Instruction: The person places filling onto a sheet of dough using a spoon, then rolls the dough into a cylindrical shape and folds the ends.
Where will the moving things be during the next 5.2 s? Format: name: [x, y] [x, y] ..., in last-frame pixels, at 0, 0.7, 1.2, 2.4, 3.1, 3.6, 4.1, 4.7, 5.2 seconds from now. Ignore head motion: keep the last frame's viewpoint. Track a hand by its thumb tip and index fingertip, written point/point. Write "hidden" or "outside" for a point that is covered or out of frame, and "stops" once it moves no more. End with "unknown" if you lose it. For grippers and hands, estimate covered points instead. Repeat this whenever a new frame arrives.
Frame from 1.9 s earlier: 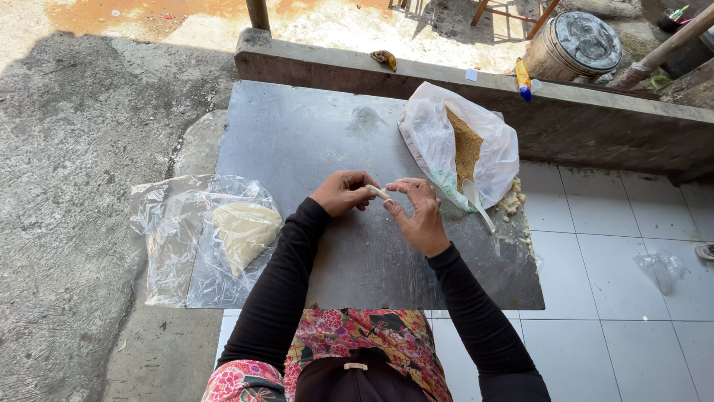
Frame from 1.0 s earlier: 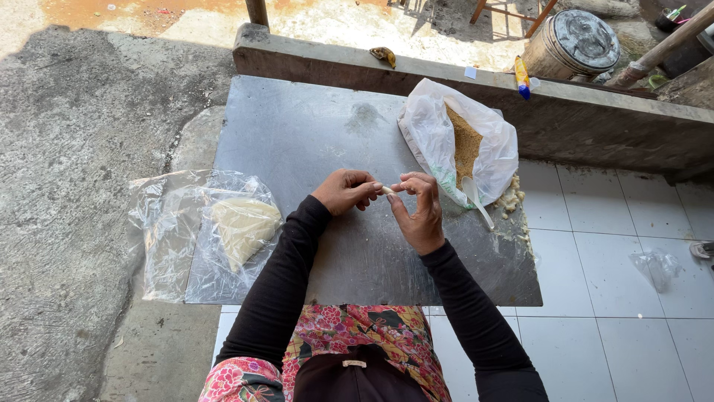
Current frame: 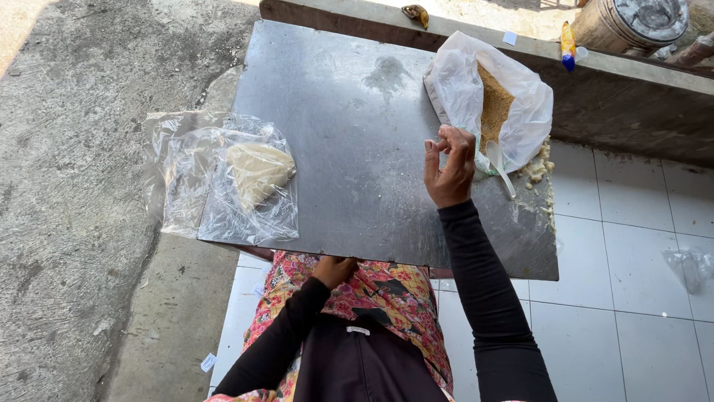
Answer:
clear plastic bag: [223, 176] [223, 176] [230, 178] [222, 215] [242, 205] [237, 203] [240, 206] [250, 200] [248, 212]
stack of triangular dough sheets: [259, 171] [259, 171] [259, 171] [259, 171] [283, 156] [287, 154] [288, 152] [289, 146] [290, 164]
left hand: [358, 253]/[360, 262] [265, 296]/[272, 282] [184, 201]/[172, 201] [140, 309]/[181, 288] [270, 178]/[268, 156] [261, 172]/[260, 151] [260, 171]/[261, 151] [267, 161]/[273, 147] [275, 161]/[275, 156]

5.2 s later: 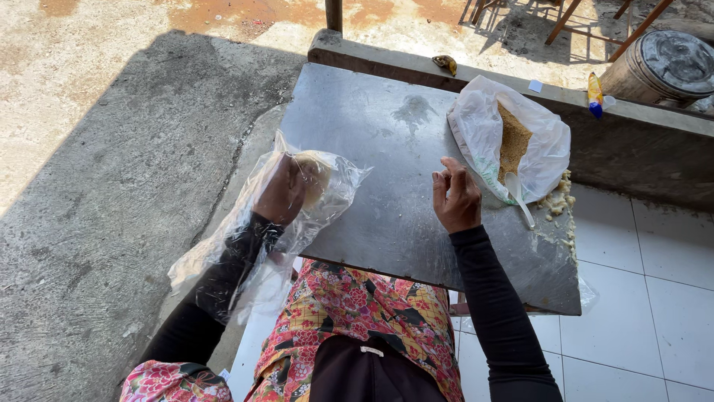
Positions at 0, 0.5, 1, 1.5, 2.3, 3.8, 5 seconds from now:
clear plastic bag: [271, 223] [296, 231] [286, 223] [280, 223] [304, 221] stops
stack of triangular dough sheets: [311, 179] [331, 220] [250, 275] [97, 243] [387, 120] [409, 104] [390, 117]
left hand: [299, 178]/[300, 173] [320, 235]/[324, 220] [238, 286]/[236, 274] [77, 268]/[85, 263] [379, 105]/[387, 104] [385, 121]/[394, 118] [386, 130]/[390, 129]
right hand: [436, 173]/[445, 159] [365, 190]/[361, 168] [313, 196]/[306, 171] [305, 198]/[299, 162] [453, 136]/[456, 126] [425, 124]/[433, 114] [405, 129]/[412, 119]

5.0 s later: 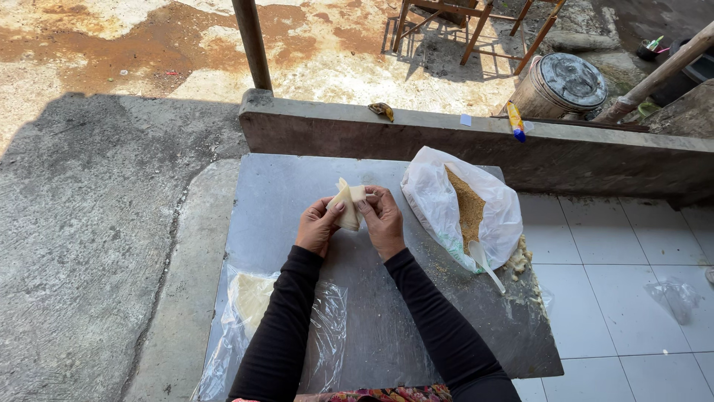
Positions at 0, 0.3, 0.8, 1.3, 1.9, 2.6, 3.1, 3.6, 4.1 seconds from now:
stack of triangular dough sheets: [346, 207] [336, 203] [335, 200] [335, 202] [336, 203] [334, 202] stops
thin triangular dough sheet: [361, 195] [383, 190] [393, 188] [389, 197] [393, 190] [393, 194] [410, 166] [368, 187] [368, 187]
left hand: [339, 203]/[342, 199] [323, 193]/[328, 194] [314, 189]/[323, 189] [315, 191]/[324, 191] [315, 191]/[324, 192] [312, 190]/[322, 190] [316, 191]/[324, 187] [323, 198]/[321, 184] [322, 198]/[320, 185]
right hand: [360, 202]/[364, 189] [388, 190]/[399, 176] [403, 189]/[417, 178] [400, 190]/[409, 182] [394, 196]/[392, 187] [401, 195]/[413, 182] [411, 171]/[423, 157] [382, 197]/[378, 186] [378, 200]/[373, 188]

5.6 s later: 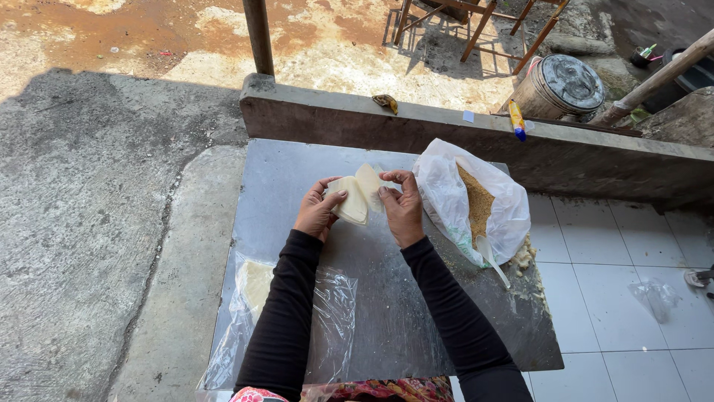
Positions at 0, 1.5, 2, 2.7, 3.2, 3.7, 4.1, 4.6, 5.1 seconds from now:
stack of triangular dough sheets: [351, 198] [367, 185] [363, 186] [351, 189] [350, 189] [341, 187] stops
thin triangular dough sheet: hidden hidden hidden hidden hidden [412, 184] [387, 183] [380, 183] [377, 190]
left hand: [343, 192]/[341, 179] [347, 188]/[349, 177] [346, 190]/[344, 177] [341, 191]/[341, 181] [330, 183]/[337, 176] [335, 186]/[327, 176] [330, 184]/[321, 174] stops
right hand: [381, 189]/[386, 177] [383, 187]/[399, 168] [380, 188]/[398, 181] [372, 194]/[385, 192] [378, 189]/[381, 185] [417, 176]/[426, 164] [388, 191]/[392, 169] [382, 196]/[388, 168] [381, 198]/[387, 172]

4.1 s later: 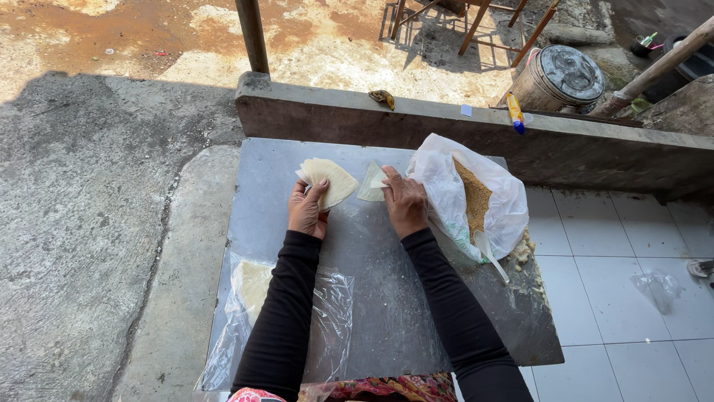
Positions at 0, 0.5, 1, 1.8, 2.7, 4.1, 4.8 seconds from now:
thin triangular dough sheet: [380, 180] [372, 180] [369, 187] [360, 198] stops
thin triangular dough sheet: hidden hidden hidden hidden [365, 180] [398, 168] [376, 184]
left hand: [325, 181]/[316, 172] [326, 180]/[316, 172] [324, 180]/[317, 171] [322, 178]/[326, 179] [331, 182]/[330, 178] [320, 177]/[319, 173] [320, 177]/[319, 173]
right hand: [384, 187]/[387, 165] [378, 193]/[383, 164] [376, 195]/[382, 168] [344, 208]/[351, 185] [374, 187]/[382, 171] [405, 165]/[410, 153] [389, 200]/[386, 194]

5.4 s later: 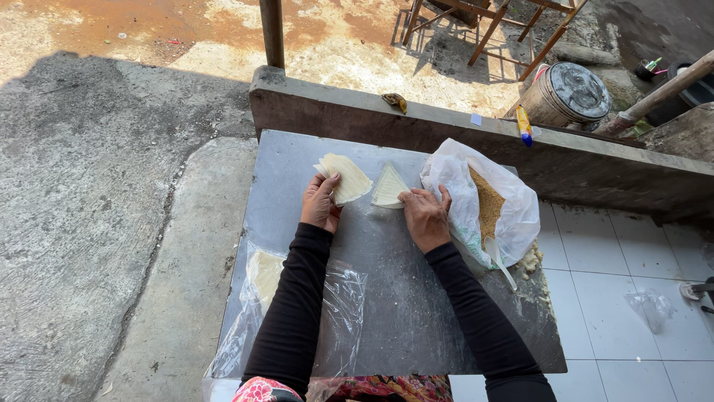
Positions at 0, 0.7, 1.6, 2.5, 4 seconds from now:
right hand: [405, 202]/[402, 196] [401, 207]/[402, 201] [417, 194]/[419, 185] [412, 211]/[406, 199] [421, 210]/[421, 196]

